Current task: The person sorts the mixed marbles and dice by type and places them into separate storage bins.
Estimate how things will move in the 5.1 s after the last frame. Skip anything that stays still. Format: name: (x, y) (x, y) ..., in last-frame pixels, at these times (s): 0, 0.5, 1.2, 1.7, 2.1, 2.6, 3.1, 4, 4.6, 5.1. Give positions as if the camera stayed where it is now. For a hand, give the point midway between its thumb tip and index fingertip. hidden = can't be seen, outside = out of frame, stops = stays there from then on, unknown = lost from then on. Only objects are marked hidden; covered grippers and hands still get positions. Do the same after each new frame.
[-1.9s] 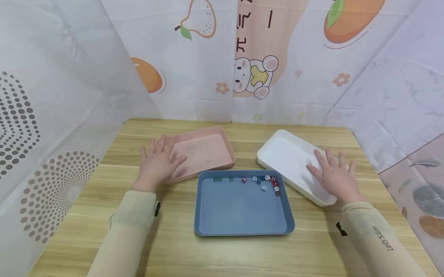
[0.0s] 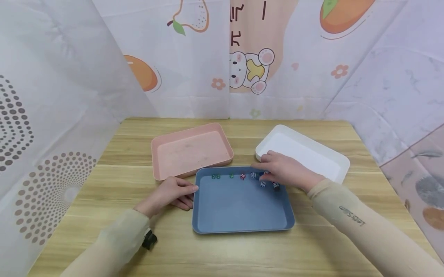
small red die: (242, 176) (242, 176) (242, 177) (243, 178) (247, 178) (247, 178) (247, 178) (251, 175) (255, 170) (259, 166)
right hand: (255, 176) (247, 182) (245, 180) (245, 180) (246, 181) (247, 181) (247, 181) (252, 178) (255, 173) (260, 170)

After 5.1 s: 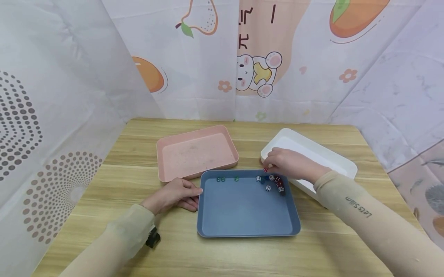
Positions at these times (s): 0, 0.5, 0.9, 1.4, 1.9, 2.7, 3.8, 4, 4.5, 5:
small red die: (265, 169) (270, 165) (277, 162) (284, 161) (289, 160) (293, 160) (298, 160) (300, 160) (305, 161) (310, 164)
right hand: (266, 173) (272, 169) (277, 166) (285, 164) (291, 164) (295, 163) (299, 163) (301, 163) (307, 164) (311, 166)

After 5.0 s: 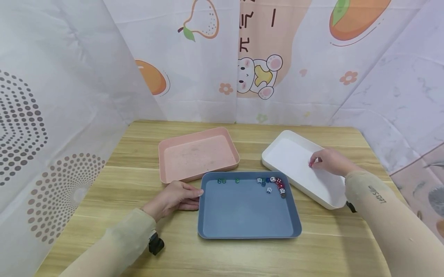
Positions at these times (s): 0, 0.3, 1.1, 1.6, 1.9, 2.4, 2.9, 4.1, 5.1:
right hand: (312, 167) (313, 168) (312, 168) (301, 164) (289, 168) (275, 181) (270, 188) (268, 193) (269, 191)

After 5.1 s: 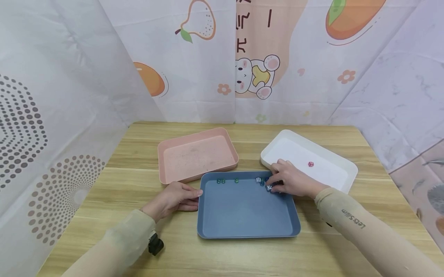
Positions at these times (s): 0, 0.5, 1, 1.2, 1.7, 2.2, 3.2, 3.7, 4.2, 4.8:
small white die: (269, 188) (274, 180) (281, 169) (285, 165) (296, 160) (303, 161) (297, 153) (299, 157) (301, 160) (302, 160)
right hand: (268, 191) (274, 182) (282, 173) (286, 169) (297, 162) (303, 162) (298, 155) (299, 158) stops

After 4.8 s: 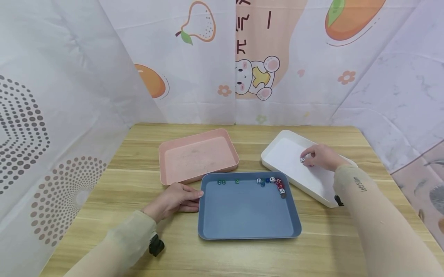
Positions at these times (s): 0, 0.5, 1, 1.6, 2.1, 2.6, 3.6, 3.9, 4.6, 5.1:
right hand: (302, 161) (299, 156) (295, 155) (289, 159) (282, 163) (269, 172) (259, 181) stops

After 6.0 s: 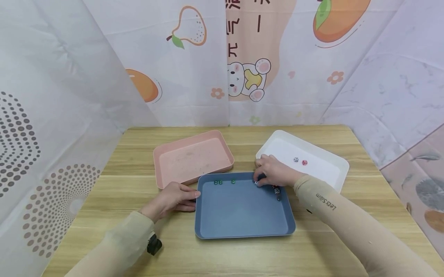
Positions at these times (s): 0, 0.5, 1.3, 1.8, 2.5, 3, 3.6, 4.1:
small white die: (257, 182) (257, 183) (271, 168) (287, 161) (306, 160) (311, 162) stops
right hand: (255, 186) (255, 186) (270, 171) (287, 164) (306, 162) (311, 164) (310, 166) (310, 161)

